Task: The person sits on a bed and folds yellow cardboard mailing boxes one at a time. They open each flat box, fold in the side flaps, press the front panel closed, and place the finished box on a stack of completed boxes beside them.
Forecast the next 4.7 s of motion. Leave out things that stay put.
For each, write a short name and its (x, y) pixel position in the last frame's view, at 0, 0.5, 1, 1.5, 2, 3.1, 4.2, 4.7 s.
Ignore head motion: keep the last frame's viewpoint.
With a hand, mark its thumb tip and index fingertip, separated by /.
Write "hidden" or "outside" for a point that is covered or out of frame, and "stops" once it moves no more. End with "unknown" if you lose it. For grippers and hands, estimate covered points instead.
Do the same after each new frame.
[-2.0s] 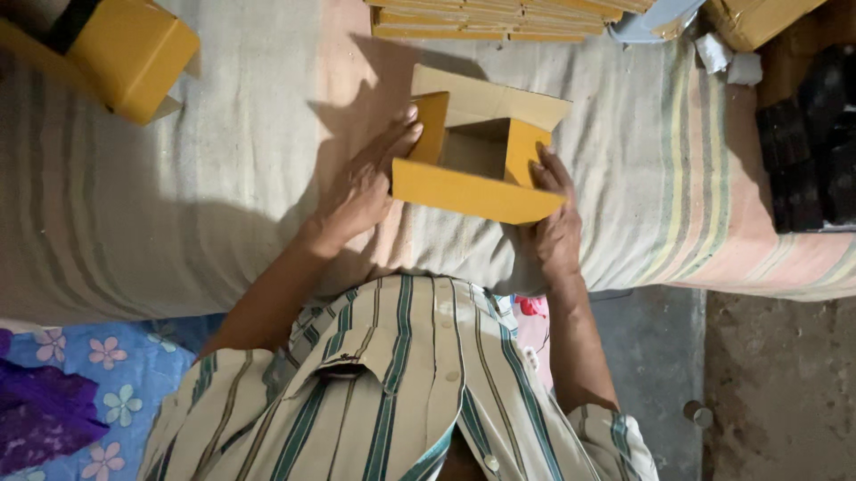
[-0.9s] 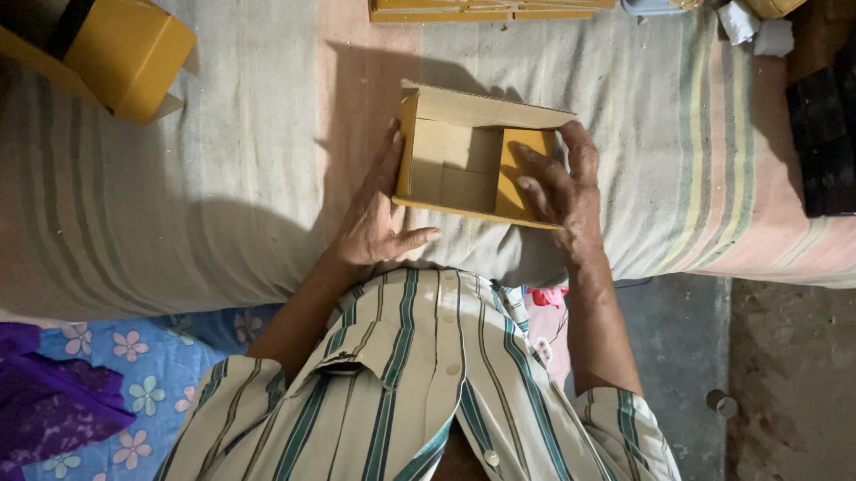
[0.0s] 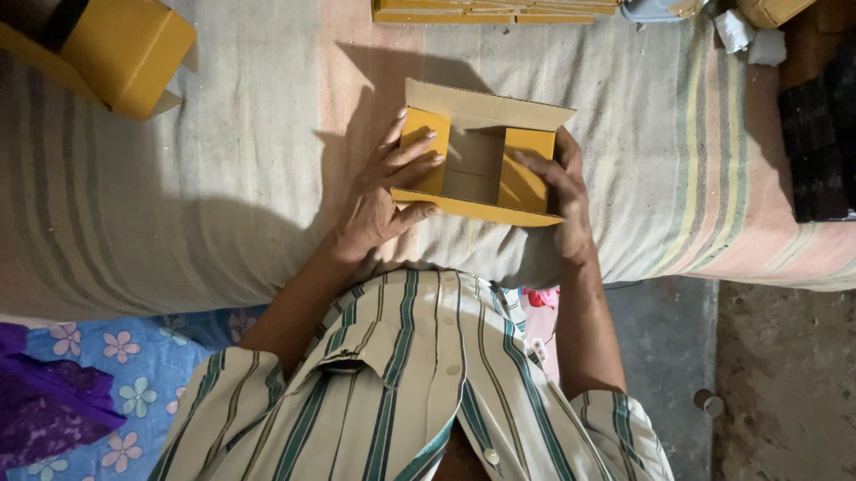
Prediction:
small yellow cardboard box: (479, 158) (477, 159) (479, 137) (479, 146) (473, 151) (482, 154) stops
left hand: (442, 211)/(436, 159) (426, 174)/(420, 142) (435, 142)/(404, 76) (439, 139)/(414, 93) (405, 127)/(410, 91) (475, 119)/(464, 74) (445, 94)/(421, 68) (468, 96)/(454, 87)
right hand: (549, 176)/(518, 158) (531, 194)/(551, 180) (536, 144)/(564, 94) (576, 125)/(554, 112) (511, 142)/(556, 100) (487, 121)/(526, 80) (520, 102)/(539, 81) (506, 103)/(516, 98)

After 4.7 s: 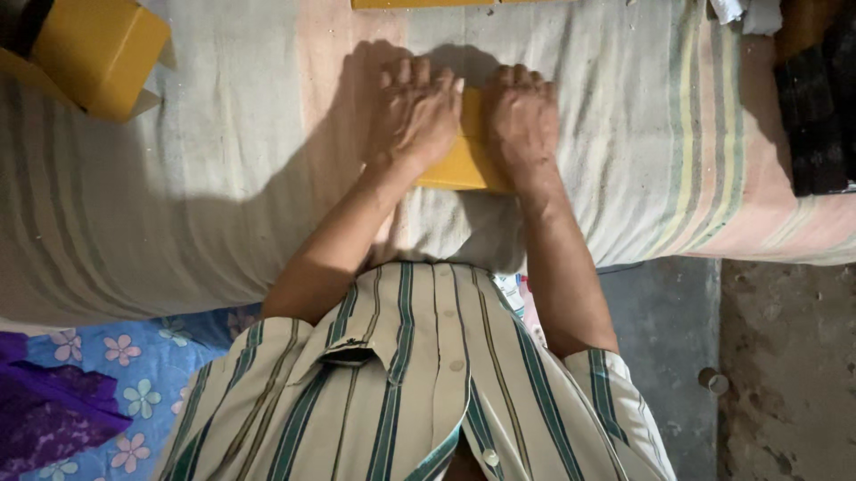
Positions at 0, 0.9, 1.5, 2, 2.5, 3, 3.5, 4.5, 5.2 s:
left hand: (456, 81)/(441, 73) (457, 122)/(453, 73) (443, 156)/(432, 109) (449, 169)/(439, 121) (453, 173)/(437, 126) (453, 115)/(436, 75) (458, 79)/(441, 76) (432, 51)/(433, 63) (467, 94)/(439, 75)
right hand: (495, 86)/(505, 81) (459, 118)/(485, 72) (473, 155)/(497, 111) (474, 161)/(493, 119) (467, 167)/(491, 124) (467, 142)/(502, 93) (482, 97)/(500, 74) (526, 82)/(530, 54) (486, 95)/(509, 84)

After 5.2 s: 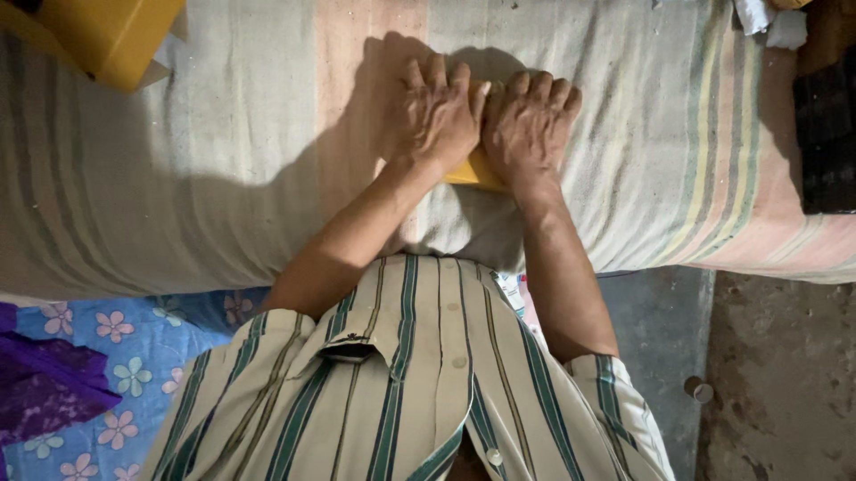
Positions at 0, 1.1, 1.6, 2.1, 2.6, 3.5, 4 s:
left hand: (484, 89)/(456, 67) (475, 83)/(475, 72) (463, 65)/(461, 55) (455, 91)/(466, 75) (467, 100)/(462, 76) (465, 109)/(461, 47) (468, 85)/(459, 25)
right hand: (503, 91)/(526, 81) (502, 83)/(508, 76) (478, 80)/(484, 72) (491, 95)/(495, 78) (491, 97)/(513, 73) (490, 115)/(525, 67) (484, 92)/(525, 45)

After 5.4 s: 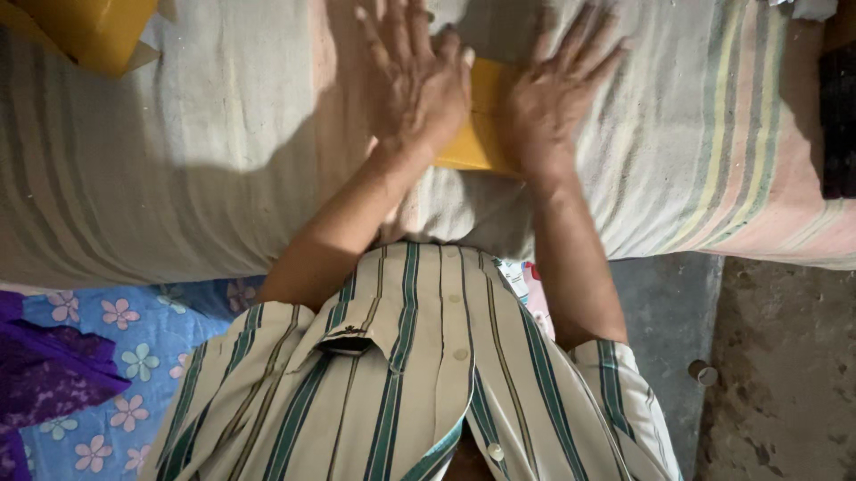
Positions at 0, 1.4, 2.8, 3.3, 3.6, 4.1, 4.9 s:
left hand: (468, 54)/(445, 25) (422, 111)/(418, 67) (446, 46)/(422, 4) (447, 57)/(424, 7) (472, 53)/outside (471, 80)/(466, 41) (477, 54)/(468, 45)
right hand: (524, 65)/(548, 8) (531, 128)/(572, 83) (518, 56)/(547, 18) (529, 58)/(562, 25) (490, 68)/(525, 24) (496, 75)/(505, 34) (503, 56)/(515, 63)

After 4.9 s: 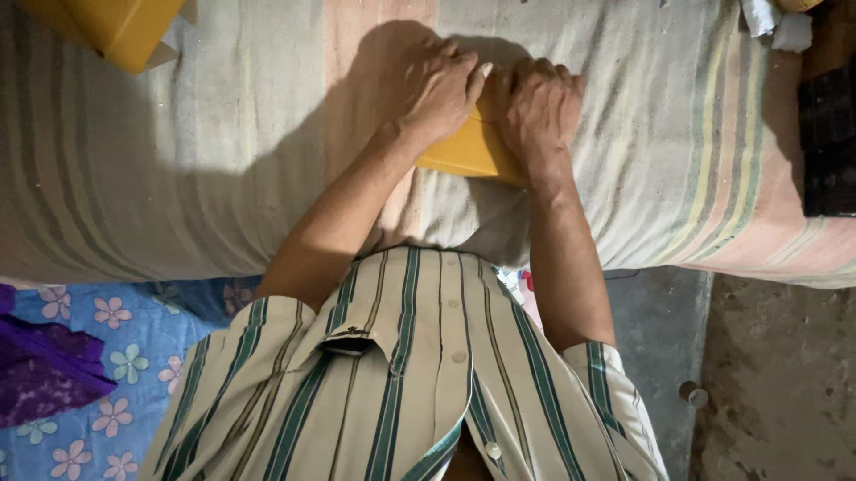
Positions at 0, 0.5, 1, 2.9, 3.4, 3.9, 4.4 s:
left hand: (480, 71)/(472, 62) (454, 109)/(412, 70) (458, 102)/(420, 64) outside outside unknown
right hand: (505, 73)/(516, 80) (472, 152)/(521, 98) (476, 176)/(506, 115) (504, 190)/(560, 143) (499, 189)/(552, 143) (502, 187)/(555, 144) (515, 185)/(572, 146)

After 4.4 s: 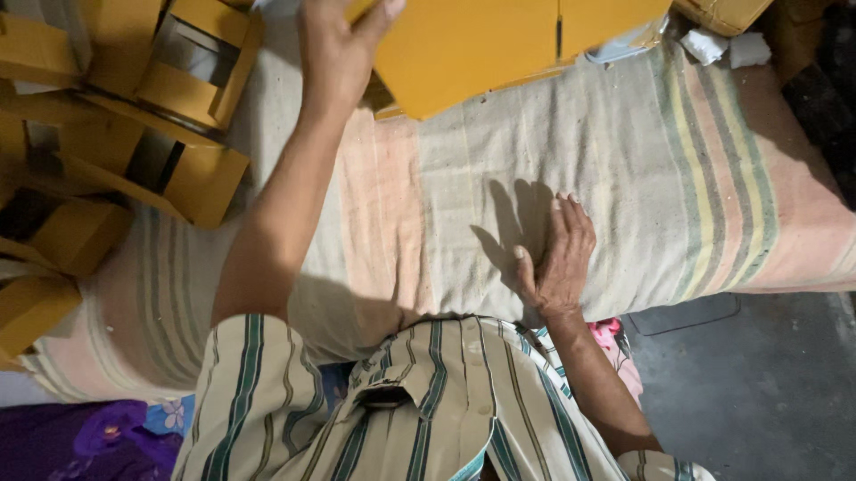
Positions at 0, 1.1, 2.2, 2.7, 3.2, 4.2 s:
yellow cardboard mailing box: hidden (530, 195) (502, 184) (490, 187) stops
right hand: (516, 247)/(557, 202) (648, 224)/(690, 180) (615, 176)/(614, 116) (581, 174)/(582, 136) (586, 190)/(581, 171) (566, 220)/(609, 164)

